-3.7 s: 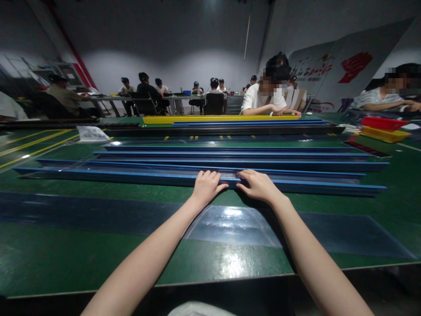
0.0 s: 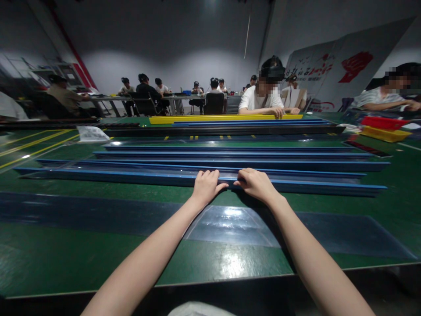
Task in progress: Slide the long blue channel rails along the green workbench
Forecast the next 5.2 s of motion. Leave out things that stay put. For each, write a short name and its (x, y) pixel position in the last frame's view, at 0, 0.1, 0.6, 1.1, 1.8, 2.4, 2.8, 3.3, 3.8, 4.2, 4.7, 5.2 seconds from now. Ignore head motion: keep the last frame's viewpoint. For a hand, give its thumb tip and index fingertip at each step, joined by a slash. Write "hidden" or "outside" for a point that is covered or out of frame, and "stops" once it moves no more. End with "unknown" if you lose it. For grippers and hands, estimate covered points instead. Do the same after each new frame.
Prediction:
long blue channel rail: (203, 178) (203, 178) (203, 178) (203, 179) (203, 179) (202, 178) (202, 178) (217, 178) (220, 178) (217, 178) (229, 179) (231, 178)
right hand: (236, 182)/(240, 182) (236, 182)/(241, 181) (236, 182)/(245, 181) (236, 182)/(244, 183) (235, 182)/(242, 181) (235, 181)/(240, 184) (237, 181)/(241, 183) (252, 181)/(257, 183) (239, 182)/(245, 182) (237, 182)/(243, 182) (249, 181)/(255, 183) (247, 182)/(253, 183)

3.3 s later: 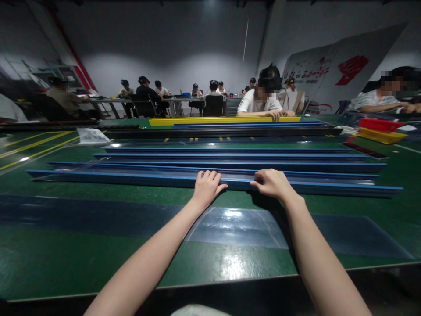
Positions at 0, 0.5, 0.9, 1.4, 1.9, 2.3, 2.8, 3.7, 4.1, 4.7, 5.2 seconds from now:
long blue channel rail: (218, 180) (220, 180) (217, 180) (229, 180) (232, 180) stops
right hand: (252, 182)/(257, 184) (239, 184)/(245, 183) (237, 183)/(243, 184) (249, 183)/(255, 184) (247, 184)/(254, 184) (242, 183)/(249, 185) (243, 183)/(248, 184) (238, 185)/(239, 182) (237, 186)/(240, 183) (237, 185)/(239, 181) (236, 185)/(237, 181)

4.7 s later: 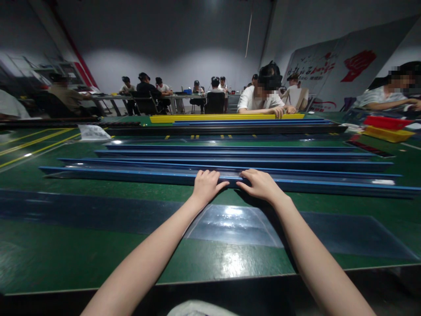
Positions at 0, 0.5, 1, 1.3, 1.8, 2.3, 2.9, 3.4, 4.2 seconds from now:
long blue channel rail: (234, 178) (234, 178) (234, 178) (234, 178) (234, 178) (234, 178) (234, 178) (233, 178) (245, 178)

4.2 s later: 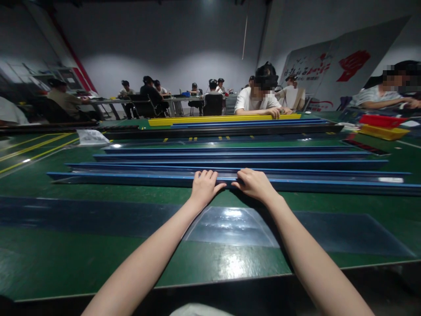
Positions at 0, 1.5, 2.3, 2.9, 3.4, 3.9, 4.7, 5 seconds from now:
long blue channel rail: (242, 179) (255, 179) stops

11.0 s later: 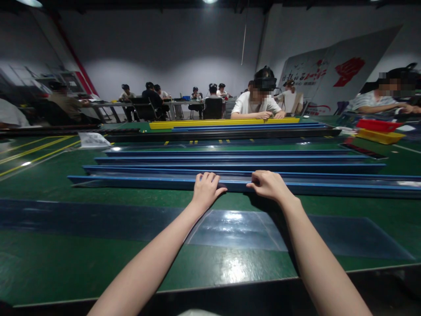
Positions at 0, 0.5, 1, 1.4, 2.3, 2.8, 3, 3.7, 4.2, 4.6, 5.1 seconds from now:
right hand: (248, 184)/(254, 185) (244, 185)/(251, 185) (239, 187)/(243, 185) (238, 188)/(240, 183) (236, 190)/(236, 183) (236, 191)/(235, 183) (235, 191)/(235, 183) (235, 190)/(234, 182) (234, 191)/(232, 181) (233, 190)/(231, 180) (232, 188)/(231, 182)

